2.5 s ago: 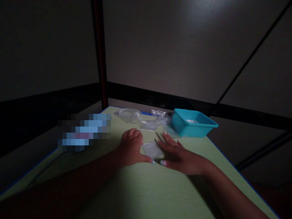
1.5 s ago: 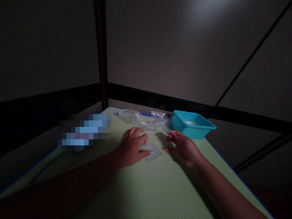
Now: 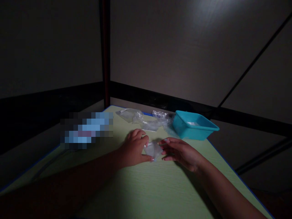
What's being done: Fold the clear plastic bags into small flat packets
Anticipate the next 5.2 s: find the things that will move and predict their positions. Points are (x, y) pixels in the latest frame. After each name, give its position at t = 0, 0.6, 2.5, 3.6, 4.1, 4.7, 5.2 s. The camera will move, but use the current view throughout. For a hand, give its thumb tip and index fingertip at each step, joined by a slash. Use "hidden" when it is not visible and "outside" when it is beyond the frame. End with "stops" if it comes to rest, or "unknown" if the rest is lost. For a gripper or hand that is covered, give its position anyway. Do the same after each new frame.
small folded clear plastic bag: (153, 150) (153, 153) (184, 118) hidden hidden (191, 122) hidden
left hand: (152, 161)/(148, 146) (151, 141)/(151, 137) (154, 141)/(153, 144) (152, 142)/(151, 148) (153, 139)/(152, 145) (151, 139)/(149, 146) (141, 130)/(143, 127)
right hand: (166, 141)/(162, 143) (160, 150)/(159, 154) (189, 118)/(189, 122) unknown

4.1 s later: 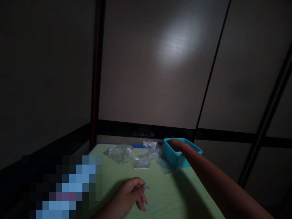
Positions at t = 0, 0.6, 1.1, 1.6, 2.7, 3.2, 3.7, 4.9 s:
large clear plastic bag: (142, 161) (142, 161) (140, 165) (139, 168) (136, 178) (139, 173) (147, 178) (145, 190)
left hand: (147, 183)/(147, 190) (145, 184)/(143, 193) (134, 173)/(135, 170) (135, 177)/(136, 171) (138, 175)/(136, 177) (132, 167)/(129, 177) (146, 196)/(145, 190) (141, 179)/(137, 181)
right hand: (169, 145)/(169, 146) (173, 144)/(171, 142) (144, 169)/(143, 160) (145, 170)/(145, 172) (147, 180)/(147, 166) (150, 172)/(152, 176) (157, 164)/(157, 166) (152, 172)/(155, 178)

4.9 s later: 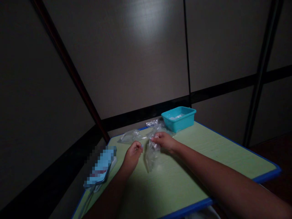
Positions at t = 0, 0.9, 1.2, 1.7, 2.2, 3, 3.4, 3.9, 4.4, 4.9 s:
large clear plastic bag: (152, 153) (146, 150) (147, 153) (150, 150) (150, 151) (156, 162) (153, 160) stops
left hand: (144, 146)/(142, 149) (134, 140)/(141, 142) (139, 144)/(142, 143) (137, 141)/(144, 139) (138, 142)/(149, 141) (148, 155)/(144, 141) (137, 147)/(134, 140) (139, 150)/(134, 141) (138, 151)/(134, 141) (130, 147)/(128, 138)
right hand: (150, 139)/(156, 143) (152, 136)/(153, 141) (155, 131)/(155, 135) (156, 139)/(154, 129) (157, 129)/(156, 134) (152, 140)/(154, 143) (152, 138)/(152, 141) (154, 138)/(151, 137) (155, 138)/(151, 134) (159, 137)/(160, 132)

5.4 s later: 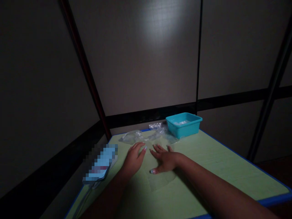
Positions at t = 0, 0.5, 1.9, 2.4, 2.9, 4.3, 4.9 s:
large clear plastic bag: (156, 165) (159, 174) (152, 166) (147, 176) (150, 169) (157, 169) (156, 170)
left hand: (145, 149)/(147, 145) (154, 169)/(154, 152) (146, 153)/(143, 144) (153, 166)/(151, 149) (144, 156)/(139, 147) (153, 171)/(151, 150) (152, 165)/(151, 151)
right hand: (154, 174)/(150, 149) (165, 175)/(156, 146) (153, 158)/(155, 142) (152, 173)/(150, 145) (158, 170)/(153, 147) (166, 141)/(168, 141) (163, 142)/(166, 144)

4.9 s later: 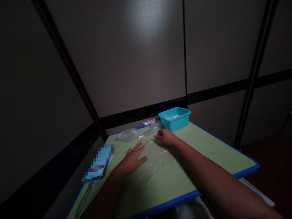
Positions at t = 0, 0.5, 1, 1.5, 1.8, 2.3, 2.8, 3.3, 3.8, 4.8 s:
large clear plastic bag: (151, 162) (148, 169) (148, 169) (148, 168) (148, 168) (149, 170) stops
left hand: (147, 158)/(146, 146) (149, 157)/(149, 145) (146, 153)/(143, 146) (142, 152)/(138, 145) (142, 152)/(139, 145) (141, 148)/(140, 144) (139, 148)/(138, 147) (139, 144)/(139, 145) (140, 140)/(143, 147) (134, 138)/(144, 144)
right hand: (156, 137)/(159, 138) (152, 157)/(157, 149) (152, 161)/(156, 151) (156, 146)/(159, 142) (160, 140)/(161, 136) (159, 146)/(161, 142) (159, 147)/(160, 145) (157, 142)/(158, 143) (152, 134)/(160, 147) (158, 138)/(166, 145)

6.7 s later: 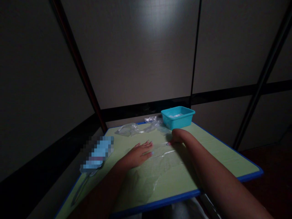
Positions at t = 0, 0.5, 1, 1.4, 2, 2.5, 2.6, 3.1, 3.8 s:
large clear plastic bag: (151, 165) (151, 164) (151, 163) (150, 163) (149, 162) (146, 161) (147, 159) (146, 156) (145, 156)
left hand: (152, 154)/(155, 145) (151, 154)/(154, 145) (145, 145)/(147, 140) (141, 145)/(139, 147) (141, 144)/(137, 146) (138, 142)/(136, 142) (139, 142)/(136, 142) (141, 148)/(136, 140) (134, 144)/(133, 138)

